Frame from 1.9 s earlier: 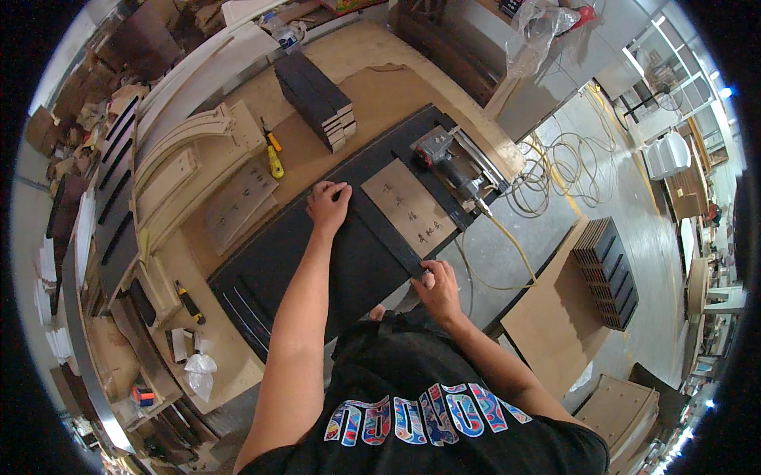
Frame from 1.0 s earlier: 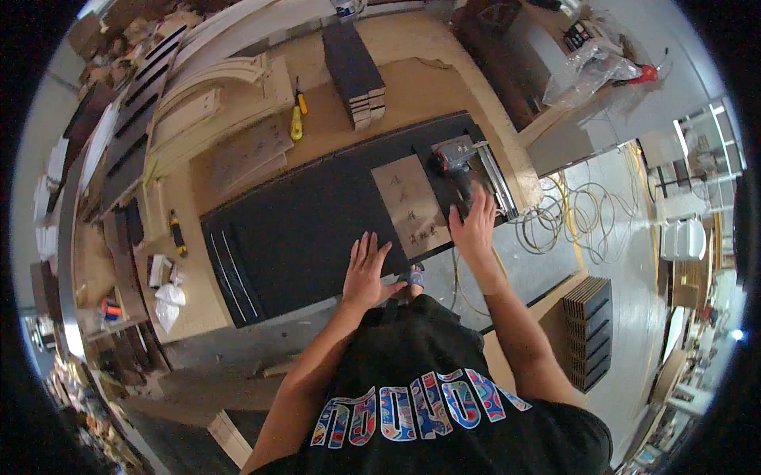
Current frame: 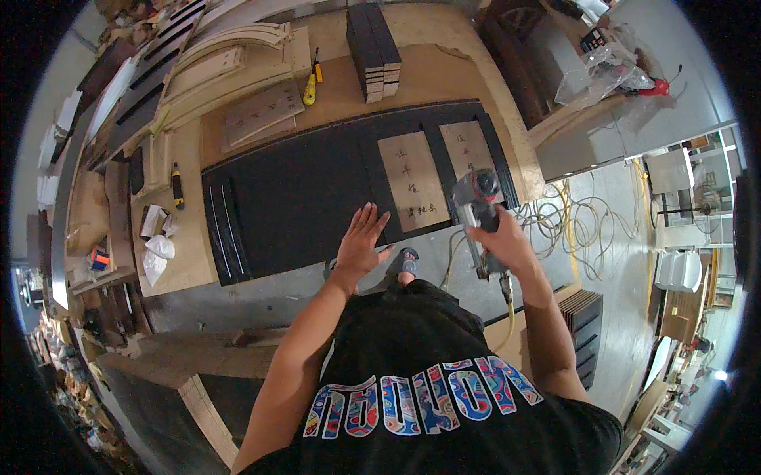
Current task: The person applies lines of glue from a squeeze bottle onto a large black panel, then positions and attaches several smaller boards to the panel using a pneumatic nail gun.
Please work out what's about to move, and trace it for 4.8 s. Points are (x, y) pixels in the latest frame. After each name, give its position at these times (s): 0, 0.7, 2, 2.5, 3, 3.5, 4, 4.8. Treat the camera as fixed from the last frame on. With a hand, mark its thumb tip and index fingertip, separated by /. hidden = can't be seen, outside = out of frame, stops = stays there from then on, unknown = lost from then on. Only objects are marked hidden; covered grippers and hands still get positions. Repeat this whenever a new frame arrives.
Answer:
pneumatic nail gun: (479, 214) (427, 251) (411, 255) (410, 257) (430, 220) (415, 209) (414, 210) (401, 213)
left hand: (392, 246)/(387, 213) (403, 246)/(397, 214) (403, 246)/(400, 213) (404, 247)/(402, 213) (380, 186)/(369, 163) (378, 173)/(373, 151) stops
right hand: (470, 230)/(483, 214) (429, 257)/(439, 271) (417, 261)/(428, 270) (414, 266)/(427, 270) (435, 249)/(446, 247) (426, 240)/(423, 229) (425, 242)/(422, 227) (416, 245)/(413, 231)

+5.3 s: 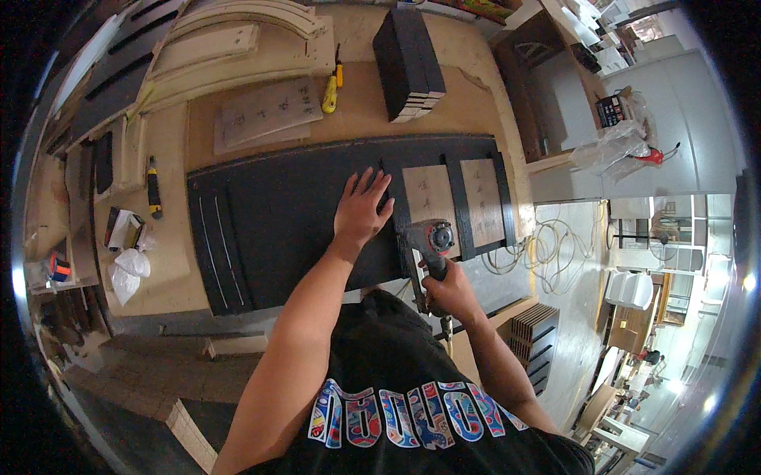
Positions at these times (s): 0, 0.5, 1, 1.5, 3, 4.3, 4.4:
pneumatic nail gun: (426, 253) (436, 223) (437, 222) (427, 220) (431, 181) (418, 181) (418, 182)
left hand: (392, 200)/(389, 174) (395, 202)/(390, 175) (390, 208)/(389, 177) (391, 211)/(390, 176) (402, 216)/(401, 191) stops
right hand: (427, 279)/(425, 266) (435, 245)/(428, 232) (435, 243)/(428, 231) (429, 244)/(422, 228) (430, 201)/(423, 187) (419, 200)/(418, 199) (419, 200)/(419, 199)

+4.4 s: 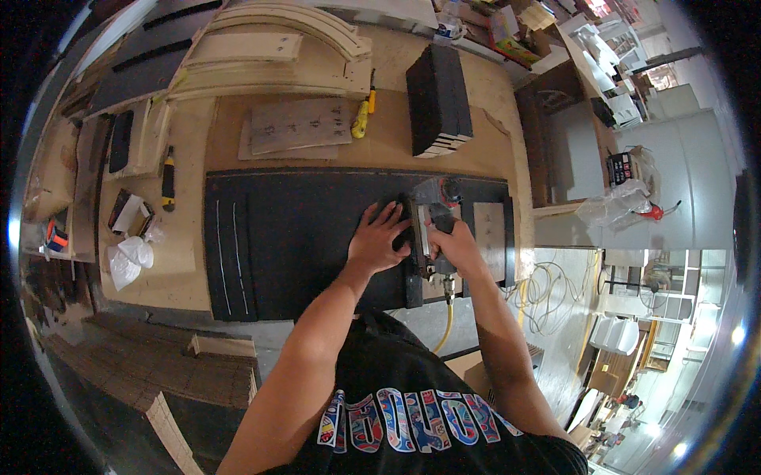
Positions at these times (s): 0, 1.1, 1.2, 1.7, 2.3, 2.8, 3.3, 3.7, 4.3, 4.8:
pneumatic nail gun: (433, 216) (481, 248) stops
black wooden strip: (239, 259) (239, 259) (239, 259) (239, 259) (239, 259) (239, 259) (242, 263) (304, 270) (338, 253) (345, 251)
brown spacer board with writing: (301, 125) (301, 125) (301, 125) (291, 137) (381, 258) (379, 250) stops
left hand: (407, 242)/(409, 218) (278, 168)/(254, 140) (286, 158)/(271, 118) (280, 159)/(301, 117) (342, 235)/(386, 243) (300, 212)/(294, 190) (263, 193)/(247, 179) (324, 197)/(316, 187) (335, 186)/(334, 172) (332, 244)/(316, 196)
right hand: (432, 233)/(430, 232) (379, 272)/(389, 249) (340, 302)/(339, 277) (368, 335)/(381, 317) (362, 325)/(364, 310) (287, 335)/(280, 327) (263, 316)/(246, 317) (327, 318)/(303, 324) (330, 308)/(354, 308) (345, 312)/(374, 310)

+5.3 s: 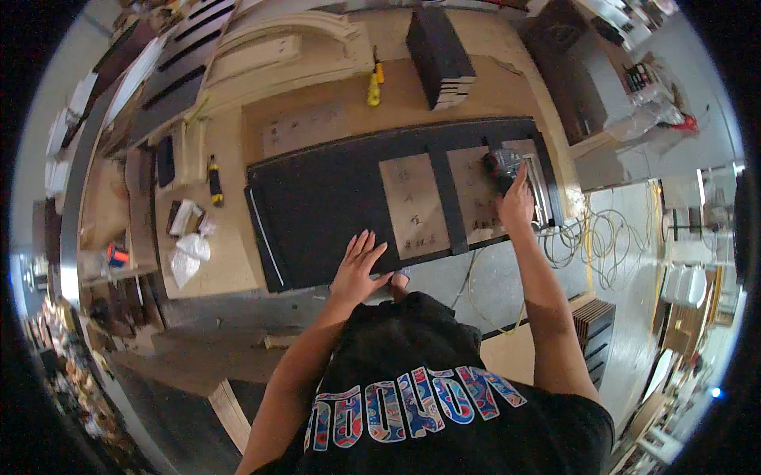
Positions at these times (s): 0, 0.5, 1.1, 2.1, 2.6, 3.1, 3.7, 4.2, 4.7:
pneumatic nail gun: (515, 182) (515, 201) (441, 285) (423, 285) (421, 286) (437, 268) (421, 248) stops
left hand: (389, 274)/(382, 243) (391, 269)/(384, 240) (396, 268)/(390, 240) (402, 266)/(396, 239) (401, 266)/(396, 238) (397, 269)/(390, 241) (369, 205)/(368, 182) stops
right hand: (497, 196)/(523, 161) (503, 216)/(529, 182) (440, 297)/(447, 297) (425, 299)/(434, 295) (421, 299)/(427, 291) (431, 284)/(440, 277) (414, 274)/(419, 262) stops

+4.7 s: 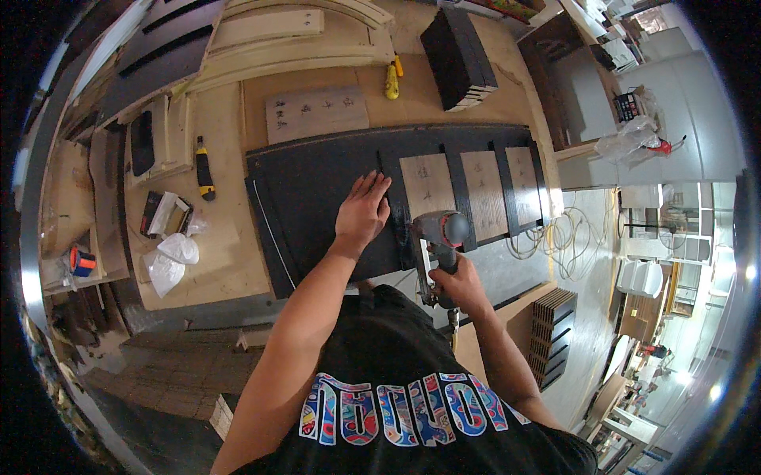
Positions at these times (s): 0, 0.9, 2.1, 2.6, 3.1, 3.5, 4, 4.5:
pneumatic nail gun: (438, 249) (435, 246) (436, 200) (435, 203) (428, 203) (425, 203) (422, 174) (419, 170)
left hand: (384, 197)/(388, 177) (384, 202)/(390, 179) (400, 214)/(404, 198) (400, 214)/(405, 198) (396, 212)/(398, 200) (396, 211)/(395, 200) (397, 210)/(397, 184) (397, 211)/(396, 182)
right hand: (433, 271)/(433, 262) (434, 267)/(437, 261) (433, 224)/(428, 210) (433, 225)/(427, 212) (427, 226)/(422, 211) (425, 227)/(420, 212) (420, 196)/(423, 194) (417, 190)/(414, 184)

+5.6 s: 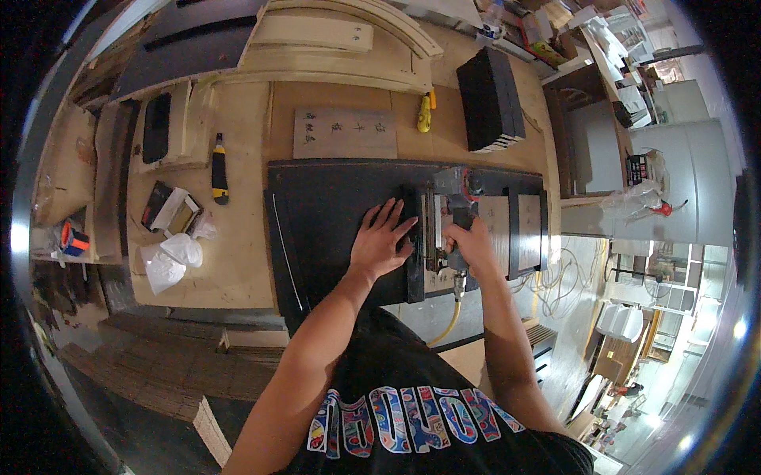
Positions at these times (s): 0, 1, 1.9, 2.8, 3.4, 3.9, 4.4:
pneumatic nail gun: (449, 211) (494, 316) (487, 313) (474, 234) stops
black wooden strip: (285, 255) (285, 255) (285, 255) (283, 248) (320, 246) (341, 241) (340, 243)
brown spacer board with writing: (345, 134) (346, 125) (373, 250) (378, 245) stops
left hand: (407, 240)/(414, 217) (323, 151)/(340, 101) (338, 238)/(368, 255) (290, 195)/(272, 170) (311, 186)/(314, 172) (344, 178)/(343, 174) (340, 304)/(334, 248)
right hand: (446, 229)/(449, 229) (471, 322)/(478, 316) (462, 319)/(466, 309) (437, 239)/(463, 219) (332, 309)/(340, 280) (335, 296)/(354, 278) (405, 269)/(425, 255)

